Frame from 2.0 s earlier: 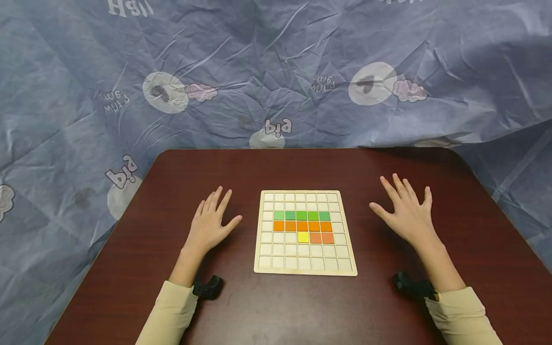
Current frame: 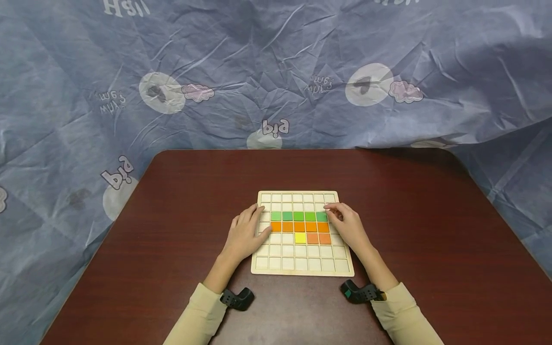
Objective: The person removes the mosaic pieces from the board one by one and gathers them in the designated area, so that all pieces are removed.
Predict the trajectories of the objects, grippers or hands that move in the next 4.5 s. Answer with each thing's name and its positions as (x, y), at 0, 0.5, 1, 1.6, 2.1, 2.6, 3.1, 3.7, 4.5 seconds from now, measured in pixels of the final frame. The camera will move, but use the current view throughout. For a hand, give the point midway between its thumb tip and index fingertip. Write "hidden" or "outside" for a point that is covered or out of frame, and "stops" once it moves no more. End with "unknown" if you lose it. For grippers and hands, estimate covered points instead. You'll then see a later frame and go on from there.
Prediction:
mint green square tile: (322, 217) (322, 217) (321, 217) (322, 217) (323, 217) (325, 217) (337, 211) (352, 213) (353, 214)
right hand: (331, 210) (331, 214) (329, 215) (328, 216) (329, 217) (330, 217) (341, 209) (360, 212) (360, 213)

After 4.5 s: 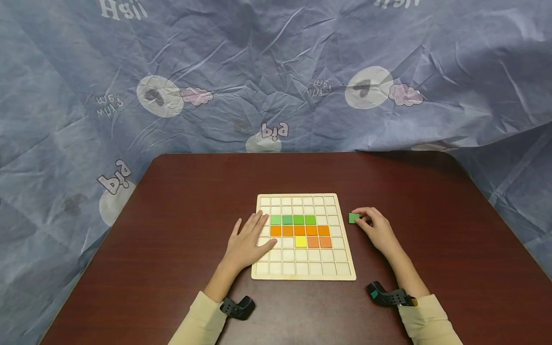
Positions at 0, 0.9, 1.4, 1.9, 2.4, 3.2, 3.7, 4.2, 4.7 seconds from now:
right hand: (361, 216) (360, 216) (361, 214) (362, 212) (341, 212) (317, 217) stops

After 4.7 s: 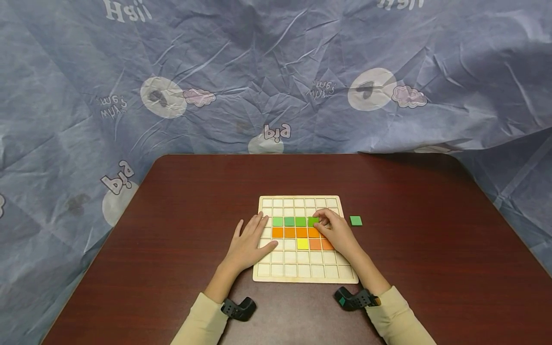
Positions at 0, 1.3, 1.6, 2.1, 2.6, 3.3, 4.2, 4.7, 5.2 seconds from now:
lime green square tile: (313, 221) (315, 219) (318, 217) (346, 215) (368, 216) stops
right hand: (319, 221) (321, 217) (323, 214) (350, 212) (372, 212) (374, 217) stops

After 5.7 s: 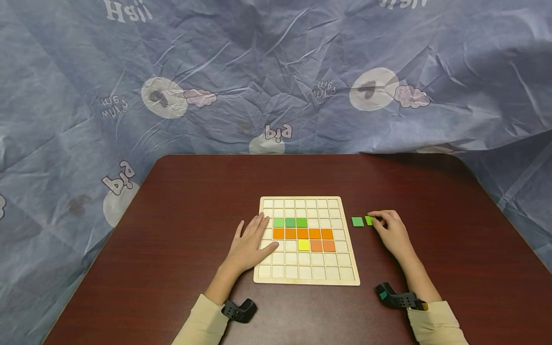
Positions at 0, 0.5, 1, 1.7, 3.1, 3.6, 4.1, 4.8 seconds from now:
right hand: (377, 217) (378, 216) (374, 211) (313, 216) (307, 222) (307, 223) (307, 224) (311, 215)

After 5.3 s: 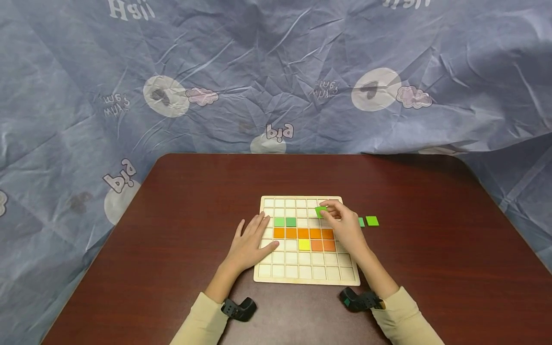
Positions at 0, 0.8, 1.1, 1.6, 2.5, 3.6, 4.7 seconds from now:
lime green square tile: (322, 212) (365, 214) (380, 214) (385, 218) stops
right hand: (326, 208) (372, 210) (385, 210) (391, 216) (393, 216) (397, 211) (352, 206)

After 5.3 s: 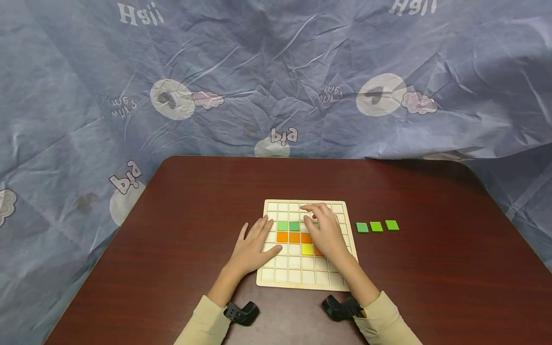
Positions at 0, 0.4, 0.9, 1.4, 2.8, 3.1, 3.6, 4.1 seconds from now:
mint green square tile: (294, 226) (294, 226) (294, 226) (294, 225) (295, 226) (295, 226) (298, 222) (325, 218)
right hand: (308, 213) (299, 218) (297, 222) (296, 226) (297, 227) (297, 226) (301, 221) (327, 217)

